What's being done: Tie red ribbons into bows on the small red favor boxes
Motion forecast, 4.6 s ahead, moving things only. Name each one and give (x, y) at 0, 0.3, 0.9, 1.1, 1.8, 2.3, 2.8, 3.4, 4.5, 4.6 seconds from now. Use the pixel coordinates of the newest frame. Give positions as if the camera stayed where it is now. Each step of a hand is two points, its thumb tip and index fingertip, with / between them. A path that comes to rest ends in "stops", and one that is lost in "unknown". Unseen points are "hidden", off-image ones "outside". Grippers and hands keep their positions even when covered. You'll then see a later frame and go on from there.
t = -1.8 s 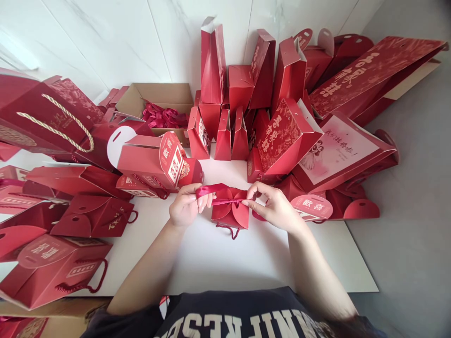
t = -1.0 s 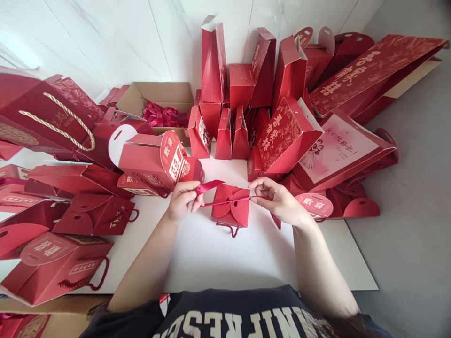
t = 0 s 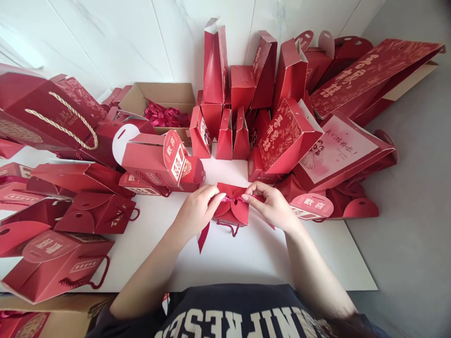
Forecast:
left hand: (221, 195)/(213, 206) (223, 202)/(217, 204) (218, 194)/(206, 207) (215, 194)/(208, 208) (223, 204)/(226, 202) (219, 197)/(219, 194) (221, 201)/(203, 211) (223, 198)/(208, 207) (217, 200)/(220, 191) (215, 203)/(221, 194)
right hand: (244, 195)/(247, 198) (242, 197)/(245, 205) (242, 197)/(251, 207) (243, 199)/(254, 207) (249, 193)/(255, 206) (247, 195)/(252, 204) (247, 195)/(255, 204) (247, 205)/(243, 204) (259, 204)/(251, 195) (258, 205)/(250, 197)

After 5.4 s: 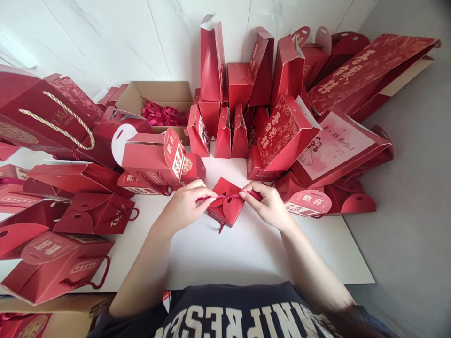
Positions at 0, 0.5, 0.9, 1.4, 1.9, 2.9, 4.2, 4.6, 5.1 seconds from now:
left hand: (211, 197)/(216, 198) (217, 192)/(208, 202) (214, 193)/(208, 207) (204, 185)/(206, 202) (219, 199)/(209, 211) (220, 207)/(213, 204) (223, 199)/(215, 206) (219, 200)/(211, 205) (211, 214)/(205, 216)
right hand: (243, 193)/(243, 198) (241, 190)/(247, 199) (243, 189)/(249, 199) (255, 200)/(256, 200) (247, 196)/(255, 205) (247, 194)/(253, 202) (245, 197)/(251, 215) (245, 204)/(257, 212) (250, 204)/(249, 211)

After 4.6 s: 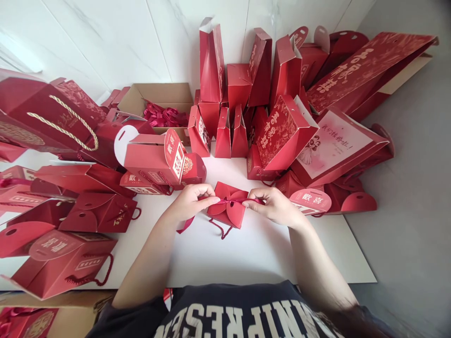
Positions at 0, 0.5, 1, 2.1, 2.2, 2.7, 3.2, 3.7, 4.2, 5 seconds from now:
left hand: (219, 199)/(211, 204) (211, 212)/(205, 215) (211, 221)/(206, 222) (205, 190)/(206, 212) (209, 195)/(206, 221) (204, 193)/(206, 217) (215, 198)/(212, 196) (219, 200)/(221, 201) (216, 200)/(220, 204) (211, 198)/(217, 206)
right hand: (244, 203)/(256, 210) (249, 202)/(248, 209) (242, 206)/(245, 215) (246, 200)/(251, 209) (246, 200)/(251, 210) (245, 200)/(249, 209) (246, 197)/(253, 208) (238, 200)/(241, 202) (243, 195)/(247, 199) (243, 195)/(250, 205)

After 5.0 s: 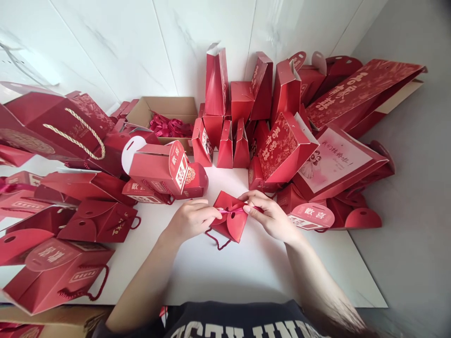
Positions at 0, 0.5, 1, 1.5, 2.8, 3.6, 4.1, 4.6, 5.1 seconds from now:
left hand: (214, 210)/(220, 218) (202, 204)/(209, 195) (213, 205)/(205, 218) (224, 213)/(217, 221) (223, 216)/(225, 215) (219, 209)/(221, 213) (220, 215)/(210, 222) (215, 202)/(210, 214) (216, 208)/(208, 223)
right hand: (246, 207)/(252, 218) (246, 206)/(256, 215) (244, 207)/(253, 215) (241, 209)/(248, 218) (242, 213)/(249, 222) (244, 206)/(249, 216) (244, 210)/(247, 220) (248, 216)/(254, 226) (250, 208)/(252, 229)

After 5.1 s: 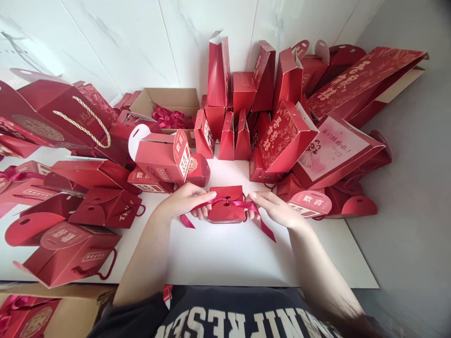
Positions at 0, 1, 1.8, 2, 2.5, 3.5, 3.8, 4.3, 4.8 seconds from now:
red satin ribbon: (228, 201) (234, 200) (233, 199) (232, 199) (229, 194) (233, 189) (232, 188) (227, 189) (227, 192)
left hand: (217, 194)/(210, 209) (225, 204)/(211, 209) (220, 197)/(212, 209) (217, 200)/(213, 210) (217, 190)/(223, 194) (233, 185)/(235, 186) (234, 191)/(236, 188) (236, 193)/(235, 193) (237, 189)/(236, 192)
right hand: (249, 193)/(251, 214) (248, 195)/(255, 203) (248, 194)/(259, 206) (248, 194)/(258, 206) (245, 194)/(253, 205) (250, 187)/(246, 189) (243, 183)/(235, 181) (236, 187)/(227, 182) (239, 189)/(236, 186)

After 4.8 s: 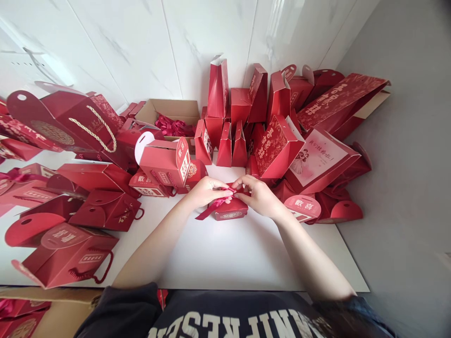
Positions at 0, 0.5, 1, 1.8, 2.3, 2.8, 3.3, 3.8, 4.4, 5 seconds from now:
left hand: (234, 193)/(233, 196) (234, 194)/(229, 193) (232, 189)/(227, 192) (229, 198)/(228, 191) (224, 194)/(229, 196) (222, 193)/(225, 187) (224, 193)/(224, 193) (219, 195)/(216, 201) (218, 197)/(218, 198) (218, 199)/(221, 190)
right hand: (236, 193)/(233, 190) (235, 189)/(232, 191) (235, 192)/(234, 192) (237, 196)/(232, 198) (237, 193)/(231, 194) (230, 196)/(227, 193) (232, 196)/(229, 194) (239, 196)/(239, 198) (248, 195)/(243, 190) (241, 195)/(242, 199)

